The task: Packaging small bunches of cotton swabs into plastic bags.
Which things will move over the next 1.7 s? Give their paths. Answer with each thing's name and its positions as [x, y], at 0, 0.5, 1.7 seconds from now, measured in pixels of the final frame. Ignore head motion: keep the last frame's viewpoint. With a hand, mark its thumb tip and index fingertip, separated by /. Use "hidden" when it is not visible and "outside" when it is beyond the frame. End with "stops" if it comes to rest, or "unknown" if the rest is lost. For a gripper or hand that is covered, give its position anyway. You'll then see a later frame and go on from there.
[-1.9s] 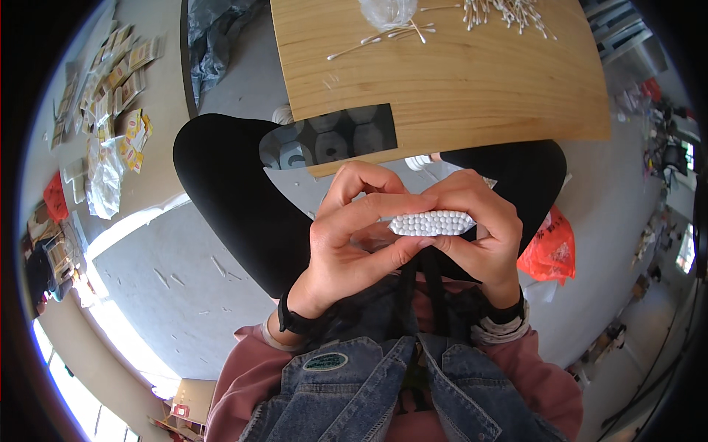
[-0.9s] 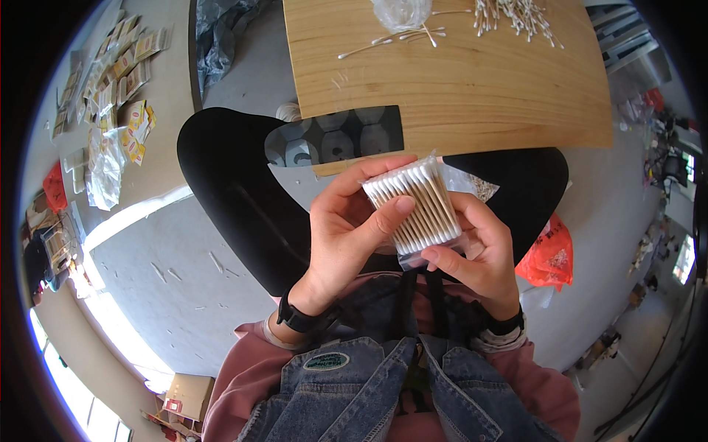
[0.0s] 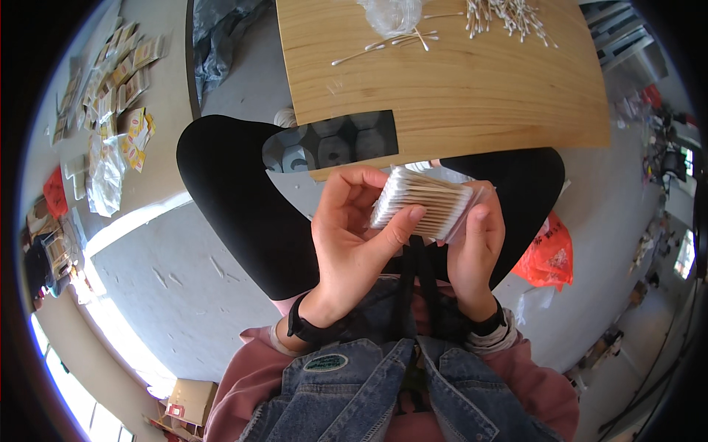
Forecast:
small plastic bag of cotton swabs: [426, 204] [437, 207] [465, 209]
left hand: [422, 217]/[391, 181] [431, 217]/[396, 184] [433, 219]/[417, 200]
right hand: [476, 202]/[455, 195] [499, 175]/[477, 195] [524, 201]/[504, 205]

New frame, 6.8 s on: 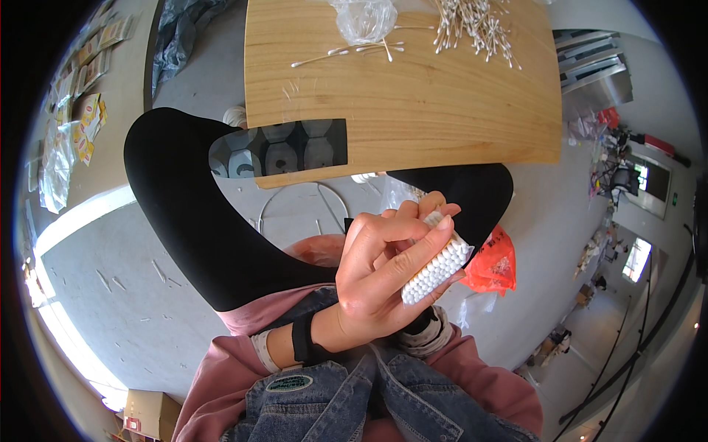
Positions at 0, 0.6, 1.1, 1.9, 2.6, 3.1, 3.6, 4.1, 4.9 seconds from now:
small plastic bag of cotton swabs: [436, 265] [435, 265] [433, 265] [425, 256] [422, 259] [431, 256] [441, 250] [440, 250] [416, 190]
left hand: [451, 272]/[455, 220] [448, 270]/[452, 218] [446, 270]/[450, 219] [434, 259]/[440, 207] [424, 259]/[436, 209] [426, 257]/[441, 210] [434, 264]/[438, 214] [439, 267]/[440, 212] [399, 206]/[387, 174]
right hand: [445, 203]/[416, 223] [441, 202]/[415, 227] [440, 203]/[415, 224] [442, 206]/[414, 222] [449, 211]/[420, 229] [452, 205]/[423, 226] [449, 204]/[427, 215] [450, 201]/[427, 213] [473, 197]/[461, 188]

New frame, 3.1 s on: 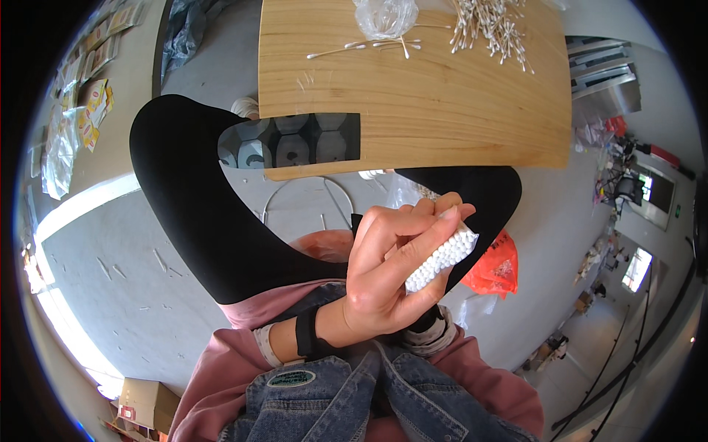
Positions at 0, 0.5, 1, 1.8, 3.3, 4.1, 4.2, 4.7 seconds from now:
small plastic bag of cotton swabs: [441, 255] [451, 250] [451, 250] [430, 188] [434, 215] [408, 228] [407, 228] [407, 222]
left hand: [438, 256]/[457, 209] [445, 263]/[453, 214] [450, 266]/[455, 212] [413, 204]/[402, 171] [386, 211]/[395, 183] [366, 223]/[389, 201] [366, 222]/[387, 203] [361, 215]/[374, 202]
right hand: [462, 206]/[433, 225] [459, 204]/[438, 214] [461, 201]/[438, 213] [487, 198]/[475, 189] [476, 184]/[468, 199] [424, 188]/[432, 204] stops

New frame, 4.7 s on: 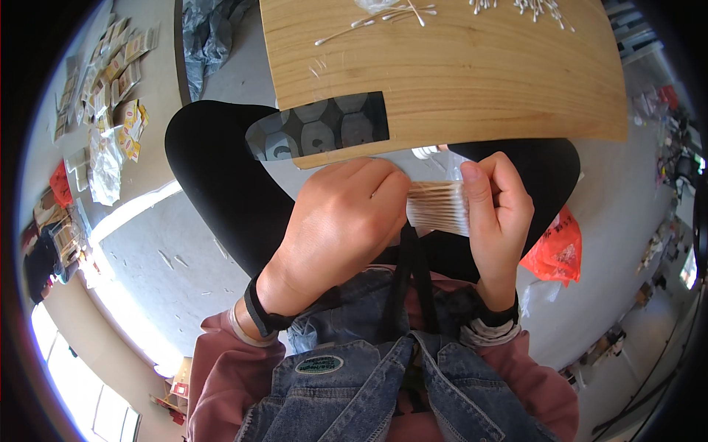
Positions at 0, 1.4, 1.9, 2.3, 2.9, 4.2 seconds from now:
small plastic bag of cotton swabs: [438, 207] [427, 133] [433, 138] [435, 136] [436, 140] [459, 194]
left hand: [390, 201]/[399, 186] [402, 120]/[400, 110] [396, 124]/[394, 117] [397, 127]/[393, 122] [398, 124]/[392, 115] [409, 192]/[410, 171]
right hand: [458, 163]/[467, 180] [431, 91]/[450, 110] [454, 95]/[470, 120] [453, 94]/[468, 118] [456, 102]/[472, 117] [461, 279]/[516, 220]

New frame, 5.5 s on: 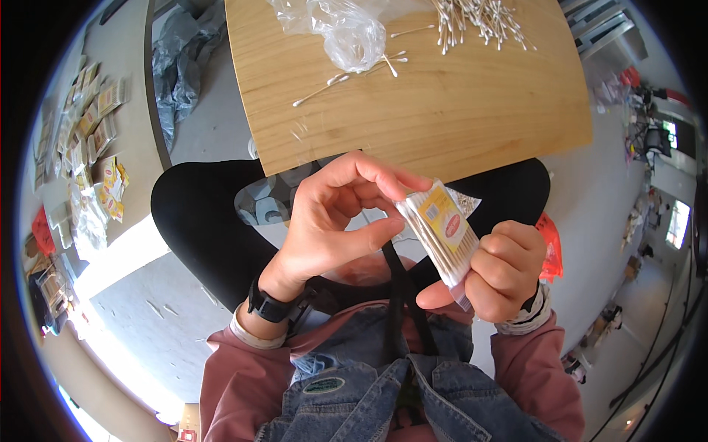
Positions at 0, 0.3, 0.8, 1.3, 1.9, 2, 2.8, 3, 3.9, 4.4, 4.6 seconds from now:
small plastic bag of cotton swabs: [440, 234] [442, 235] [434, 194] [435, 198] [441, 183] [434, 187] [427, 188] [428, 187] [434, 186] [423, 197] [417, 195]
left hand: [396, 225]/[395, 194] [406, 231]/[417, 194] [389, 216]/[406, 194] [401, 230]/[421, 210] [414, 227]/[389, 199] [409, 222]/[386, 197] [408, 216]/[382, 198] [408, 216]/[384, 200] [400, 218]/[390, 200] [412, 235]/[399, 200] [412, 232]/[394, 197]
right hand: [417, 294]/[473, 279] [422, 298]/[484, 273] [539, 193]/[501, 168] [480, 146]/[455, 175] [502, 152]/[472, 186] [493, 153]/[467, 186] [492, 154]/[468, 186] [489, 154]/[466, 186] [480, 159]/[457, 176] [448, 158]/[417, 171] [439, 158]/[407, 172]

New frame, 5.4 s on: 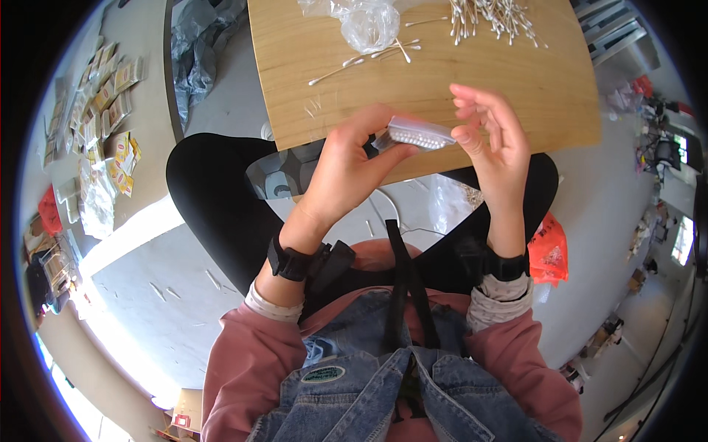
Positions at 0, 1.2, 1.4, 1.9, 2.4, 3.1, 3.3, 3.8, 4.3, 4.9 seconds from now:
small plastic bag of cotton swabs: [416, 135] [420, 151] [421, 149] [422, 166] [427, 171] [430, 168] [429, 166] [425, 166] [426, 170] [448, 224]
left hand: [411, 154]/[413, 125] [413, 150]/[414, 139] [411, 151]/[413, 139] [406, 178]/[410, 161] [413, 181]/[413, 165] [415, 170]/[421, 154] [415, 171]/[424, 156] [419, 165]/[424, 151] [421, 194]/[406, 148] [431, 277]/[436, 170]
right hand: [434, 134]/[450, 105] [434, 152]/[434, 149] [438, 154]/[439, 151] [440, 174]/[439, 167] [437, 173]/[435, 161] [438, 175]/[432, 155] [438, 167]/[436, 156] [438, 166]/[437, 157] [467, 164]/[463, 165] [464, 164]/[426, 185]

